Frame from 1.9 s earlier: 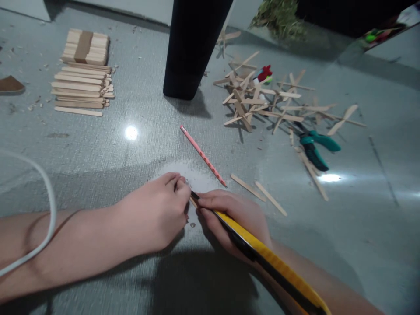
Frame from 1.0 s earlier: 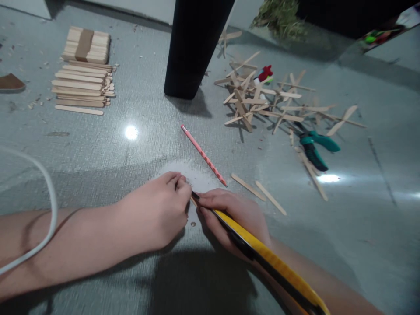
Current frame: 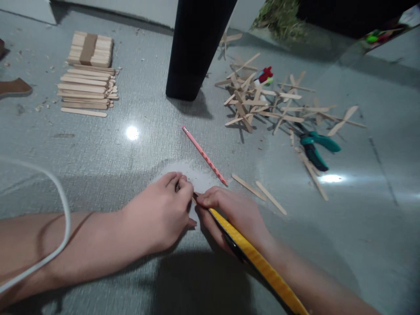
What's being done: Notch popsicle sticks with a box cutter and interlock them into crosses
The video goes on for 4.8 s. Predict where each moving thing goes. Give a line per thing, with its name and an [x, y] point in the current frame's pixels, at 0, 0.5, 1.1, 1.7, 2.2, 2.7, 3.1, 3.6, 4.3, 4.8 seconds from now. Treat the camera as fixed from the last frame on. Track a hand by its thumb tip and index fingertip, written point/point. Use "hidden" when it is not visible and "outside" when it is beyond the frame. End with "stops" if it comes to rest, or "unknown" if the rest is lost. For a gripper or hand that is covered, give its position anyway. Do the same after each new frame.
yellow and black box cutter: [247, 250] [251, 252] [261, 244] [256, 248] [257, 251] [260, 246] [256, 245] [256, 247] [255, 252] [259, 242]
left hand: [197, 219]/[184, 202] [197, 225]/[179, 203] [194, 225]/[180, 200] [195, 227]/[180, 203] [195, 221]/[182, 198] stops
right hand: [203, 207]/[201, 216] [205, 210]/[205, 219] [208, 205]/[204, 211] [202, 203]/[202, 209] [204, 207]/[205, 216] [207, 207]/[205, 212] [207, 206]/[201, 207] [203, 204]/[204, 207] [206, 211]/[208, 215] [208, 205]/[207, 206]

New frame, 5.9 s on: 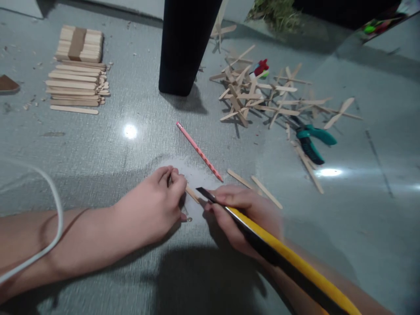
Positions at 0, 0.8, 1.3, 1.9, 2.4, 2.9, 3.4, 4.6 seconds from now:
yellow and black box cutter: [268, 245] [286, 222] [282, 222] [272, 228] [262, 224] [258, 225] [257, 226] [249, 236]
wooden popsicle stick: [189, 192] [190, 177] [190, 194] [191, 187] stops
left hand: [189, 211]/[174, 192] [186, 185]/[180, 190] [184, 180]/[184, 184] [187, 185]/[184, 186] [182, 193]/[177, 198] [185, 192]/[183, 193] [184, 192]/[184, 194] [183, 204]/[185, 196]
right hand: [209, 204]/[210, 207] [229, 184]/[234, 182] [222, 184]/[226, 184] [209, 197]/[207, 194] [209, 198]/[205, 198] [208, 199]/[203, 199] [207, 199]/[204, 199] [207, 205]/[211, 213]

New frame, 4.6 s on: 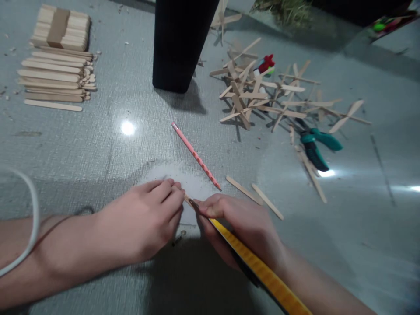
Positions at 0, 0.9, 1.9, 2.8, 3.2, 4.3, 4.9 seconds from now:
yellow and black box cutter: [249, 260] [258, 255] [254, 258] [260, 257] [258, 257] [248, 257] [241, 257]
left hand: [175, 215]/[179, 205] [173, 213]/[175, 209] [171, 214]/[174, 209] [175, 209]/[175, 207] [175, 208]/[175, 206] [177, 187]/[179, 197] [179, 187]/[180, 196]
right hand: [202, 218]/[206, 229] [203, 210]/[198, 222] [204, 218]/[201, 225] [204, 214]/[196, 221] [202, 214]/[194, 222] [199, 215]/[192, 217] [201, 217]/[190, 220]

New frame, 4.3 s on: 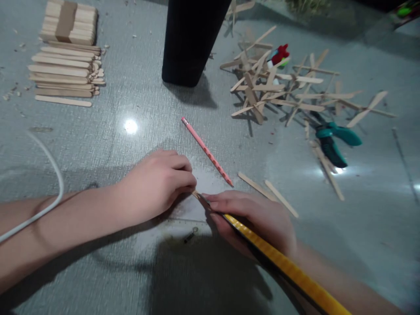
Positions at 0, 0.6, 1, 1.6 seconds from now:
yellow and black box cutter: [269, 255] [260, 255] [258, 254] [248, 257]
right hand: [212, 212]/[206, 214] [213, 214]/[203, 217] [213, 214]/[203, 215] [208, 215]/[198, 221]

